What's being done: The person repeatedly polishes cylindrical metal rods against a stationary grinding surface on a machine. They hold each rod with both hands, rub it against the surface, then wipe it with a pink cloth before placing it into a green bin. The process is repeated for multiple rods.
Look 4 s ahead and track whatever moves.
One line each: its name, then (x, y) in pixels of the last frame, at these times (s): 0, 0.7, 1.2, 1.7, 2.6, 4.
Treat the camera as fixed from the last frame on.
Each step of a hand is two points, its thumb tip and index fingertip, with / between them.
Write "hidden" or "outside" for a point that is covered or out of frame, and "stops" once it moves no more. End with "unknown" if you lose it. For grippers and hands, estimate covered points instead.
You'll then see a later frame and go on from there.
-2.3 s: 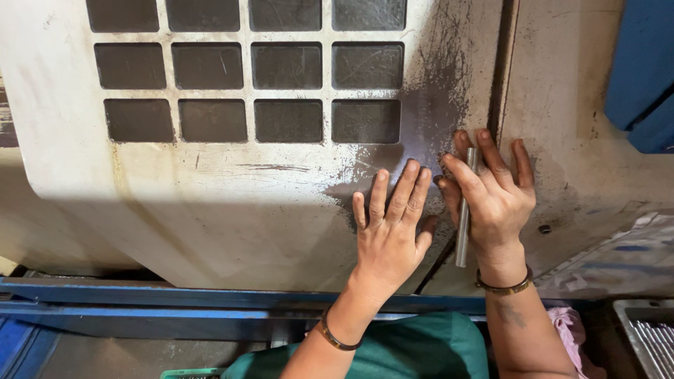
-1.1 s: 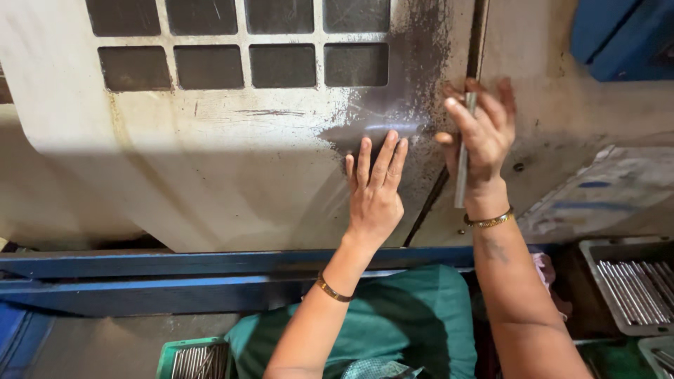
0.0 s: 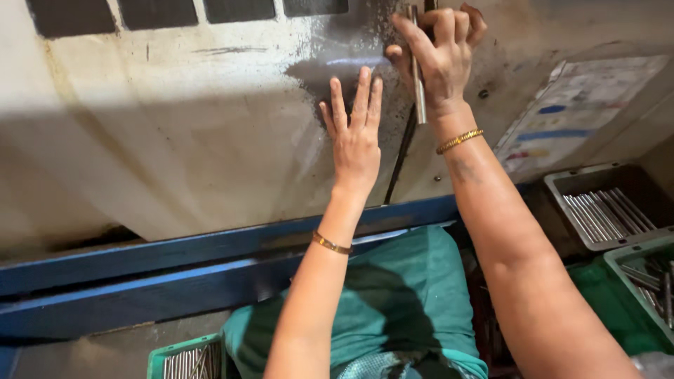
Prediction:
plain steel rod: (417, 65) (444, 15) outside (485, 16) (461, 31) (415, 37)
left hand: (360, 125)/(380, 80) (351, 122)/(368, 101) outside (332, 22)/(343, 17) (405, 58)/outside (384, 48)/outside
right hand: (391, 44)/(398, 17) outside outside outside (423, 18)/outside (392, 13)/outside

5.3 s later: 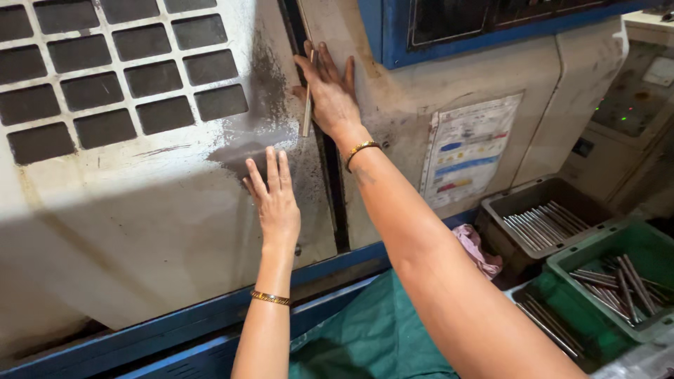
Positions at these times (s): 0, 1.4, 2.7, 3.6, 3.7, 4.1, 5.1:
plain steel rod: (310, 95) (371, 197) (337, 313) (330, 183) (310, 167) (302, 148) (298, 132)
steel rod with machined tip: hidden hidden hidden (267, 131) (267, 131) (293, 131) hidden
sliding machine door with window grid: (163, 151) (145, 164) (131, 180) (80, 189) (80, 192) (83, 200) (88, 200)
left hand: (279, 192)/(282, 153) (275, 214)/(283, 188) (259, 230)/(263, 208) (214, 250)/(204, 218) (215, 253)/(207, 221) (222, 256)/(218, 228) (226, 257)/(223, 228)
right hand: (290, 87)/(294, 49) (359, 183)/(355, 165) (345, 310)/(344, 305) (311, 168)/(299, 167) (295, 144)/(284, 141) (301, 118)/(289, 118) (286, 115)/(283, 142)

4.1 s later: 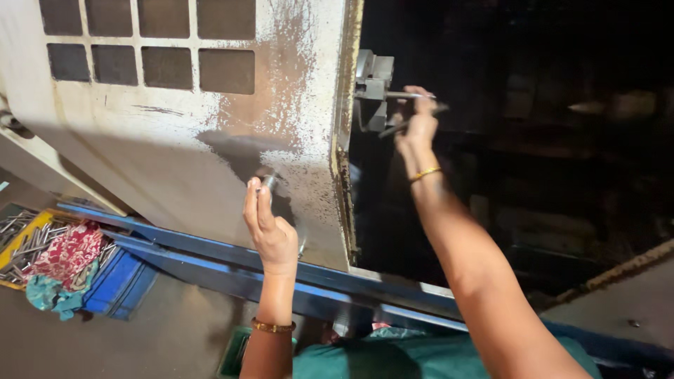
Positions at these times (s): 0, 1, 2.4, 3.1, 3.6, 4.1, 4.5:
plain steel rod: (411, 122) (417, 99) (406, 89) (419, 88) (419, 88) hidden hidden
steel rod with machined tip: (409, 96) hidden (401, 93) (608, 122) outside outside outside
sliding machine door with window grid: (158, 109) (161, 111) (173, 99) (200, 96) (256, 115) (290, 103) (356, 117)
left hand: (265, 211)/(263, 187) (268, 213)/(267, 190) (275, 198)/(273, 170) (280, 174)/(273, 149) (297, 187)/(285, 162) (370, 212)/(375, 176) (454, 243)/(473, 215)
right hand: (431, 80)/(416, 75) (415, 70)/(399, 102) (374, 78)/(420, 76) (560, 137)/(580, 105) unknown

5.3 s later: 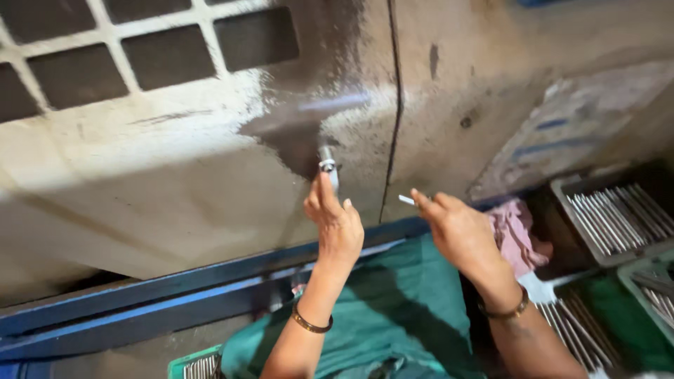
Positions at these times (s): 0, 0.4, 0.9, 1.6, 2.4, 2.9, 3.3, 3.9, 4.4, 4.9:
steel rod with machined tip: (414, 203) (431, 244) (444, 268) (440, 276) (399, 290) (299, 283) (197, 294) (177, 331) (188, 323) (199, 320)
left hand: (348, 204)/(324, 178) (434, 264)/(418, 232) (451, 268)/(436, 261) (440, 281)/(436, 264) (394, 284)/(392, 279) (308, 278)/(303, 270) (195, 290)/(192, 283) (178, 328)/(169, 319) (191, 321)/(181, 310) (186, 326)/(180, 309)
right hand: (428, 217)/(414, 194) (421, 251)/(418, 237) (428, 271)/(421, 261) (429, 281)/(419, 270) (391, 286)/(385, 278) (351, 279)/(342, 249) (297, 270)/(283, 261) (185, 332)/(179, 322) (196, 325)/(192, 316) (204, 319)/(201, 312)

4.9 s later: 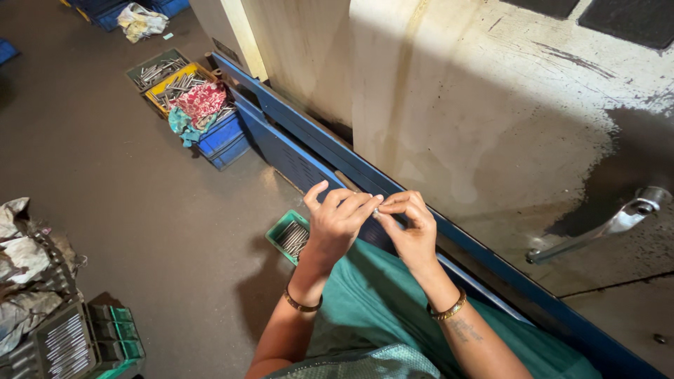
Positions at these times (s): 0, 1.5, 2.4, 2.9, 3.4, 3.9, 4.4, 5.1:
steel rod with machined tip: (376, 213) (491, 285) outside outside outside outside outside outside
left hand: (368, 207)/(378, 194) (488, 263)/(492, 258) outside outside outside outside outside outside
right hand: (376, 215)/(381, 210) (498, 295)/(481, 280) outside outside outside outside outside outside

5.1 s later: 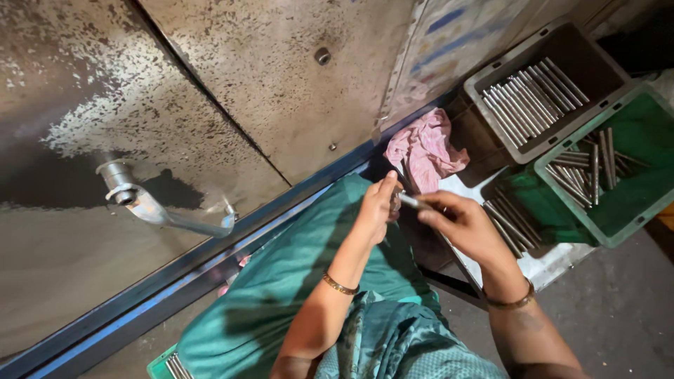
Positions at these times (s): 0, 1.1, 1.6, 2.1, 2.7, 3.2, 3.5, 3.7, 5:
steel rod with machined tip: (417, 204) (416, 210) (413, 211) (423, 202) (447, 206) (451, 204) (493, 160) (517, 148) (490, 96)
small metal gauge: (397, 200) (407, 202) (406, 204) (416, 196) (437, 200) (431, 193) (440, 203) hidden hidden
left hand: (391, 173)/(398, 191) (403, 174)/(408, 198) (403, 174)/(406, 199) (416, 168)/(417, 191) (442, 169)/(443, 192) (434, 169)/(435, 189) (441, 194)/(434, 199) (449, 187)/(446, 187) (463, 167)/(476, 136)
right hand: (425, 218)/(418, 205) (421, 218)/(414, 212) (418, 220)/(413, 219) (429, 208)/(420, 203) (453, 215)/(449, 203) (462, 213)/(450, 208) (499, 173)/(492, 164) (514, 150)/(513, 140) (495, 83)/(497, 50)

